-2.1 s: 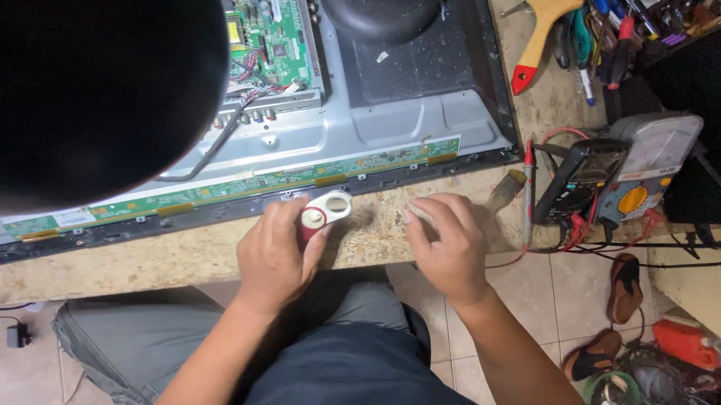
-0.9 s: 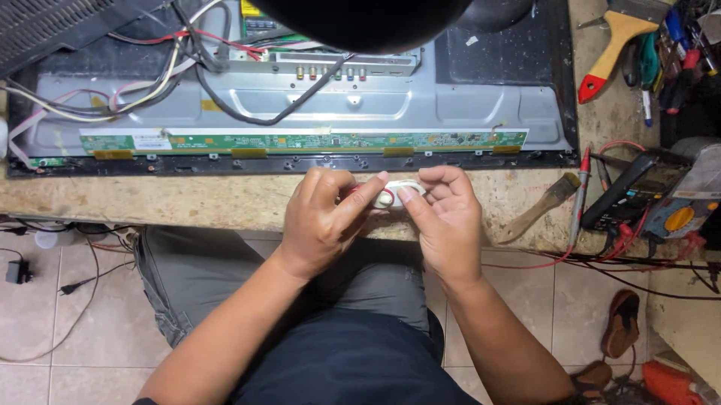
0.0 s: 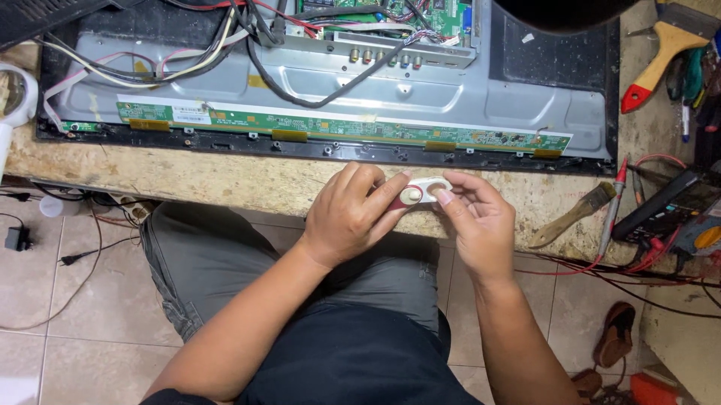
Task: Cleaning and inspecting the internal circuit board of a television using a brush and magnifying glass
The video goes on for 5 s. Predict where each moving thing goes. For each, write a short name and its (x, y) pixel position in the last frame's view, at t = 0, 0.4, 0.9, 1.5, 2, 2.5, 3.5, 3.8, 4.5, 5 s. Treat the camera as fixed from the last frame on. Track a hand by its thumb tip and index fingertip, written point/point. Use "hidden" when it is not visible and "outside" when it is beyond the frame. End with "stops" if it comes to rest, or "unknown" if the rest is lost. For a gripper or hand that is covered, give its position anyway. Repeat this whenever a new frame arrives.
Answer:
red and white folding magnifier: (412, 194) (414, 189) (411, 200) (348, 151) (345, 143) stops
left hand: (408, 204)/(409, 176) (407, 204)/(412, 167) (409, 218)/(409, 181) (349, 165)/(332, 135) (336, 154)/(317, 129) (336, 155)/(315, 136) (340, 155)/(316, 140) stops
right hand: (440, 192)/(447, 174) (437, 203)/(451, 175) (447, 185)/(441, 194) (375, 150)/(387, 128) (371, 149)/(389, 129) (374, 149)/(390, 129) (373, 149)/(389, 129) (373, 145)/(390, 126) (378, 145)/(390, 131) (376, 147)/(390, 134)

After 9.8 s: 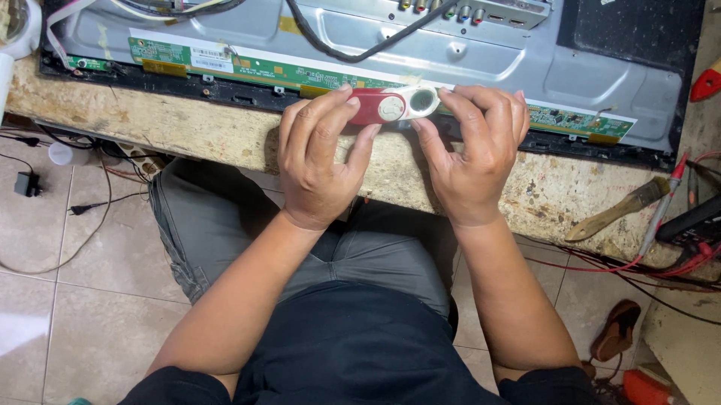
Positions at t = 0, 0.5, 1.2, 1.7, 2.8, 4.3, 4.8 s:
red and white folding magnifier: (392, 105) (391, 104) (387, 108) (385, 119) (377, 126) (193, 136) (180, 141)
left hand: (372, 118)/(354, 103) (373, 117)/(355, 104) (373, 117)/(357, 99) (383, 136)/(368, 98) (370, 141)/(354, 114) (215, 135)/(169, 125) (204, 145)/(157, 134)
right hand: (416, 114)/(440, 98) (415, 113)/(437, 95) (415, 115)/(433, 97) (412, 121)/(435, 94) (404, 128)/(423, 107) (453, 159)/(458, 155) (455, 164)/(455, 162)

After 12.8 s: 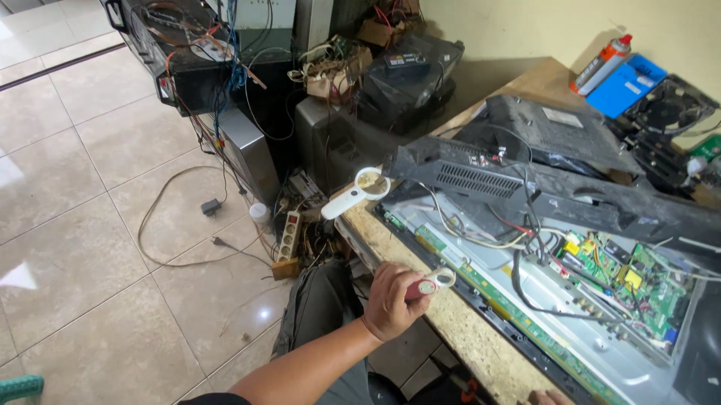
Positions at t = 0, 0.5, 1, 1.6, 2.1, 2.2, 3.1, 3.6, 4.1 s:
red and white folding magnifier: (428, 286) (431, 286) (440, 290) (513, 336) (513, 336) (514, 335) (514, 337) stops
left hand: (430, 297)/(421, 276) (433, 298)/(424, 274) (445, 303)/(433, 279) (509, 353)/(507, 320) (508, 352)/(508, 317) (507, 353)/(508, 318) (508, 349)/(509, 323) (512, 354)/(511, 324) (515, 357)/(514, 324)

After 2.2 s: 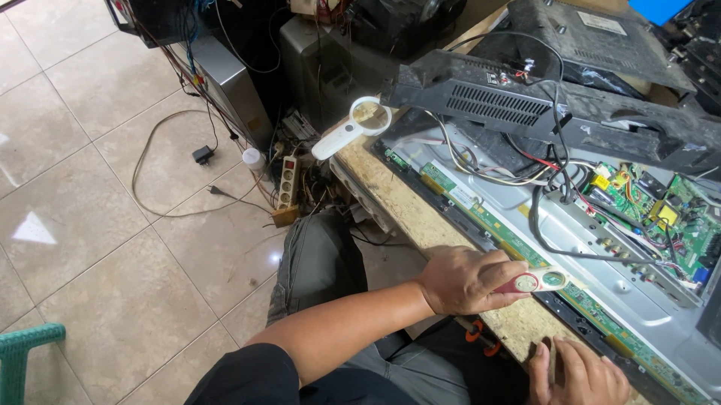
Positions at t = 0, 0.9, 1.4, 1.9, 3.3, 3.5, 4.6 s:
right hand: (543, 343)/(556, 339) (550, 340)/(556, 342) (554, 341)/(562, 341) (562, 345)/(568, 344) (568, 344)/(572, 344) stops

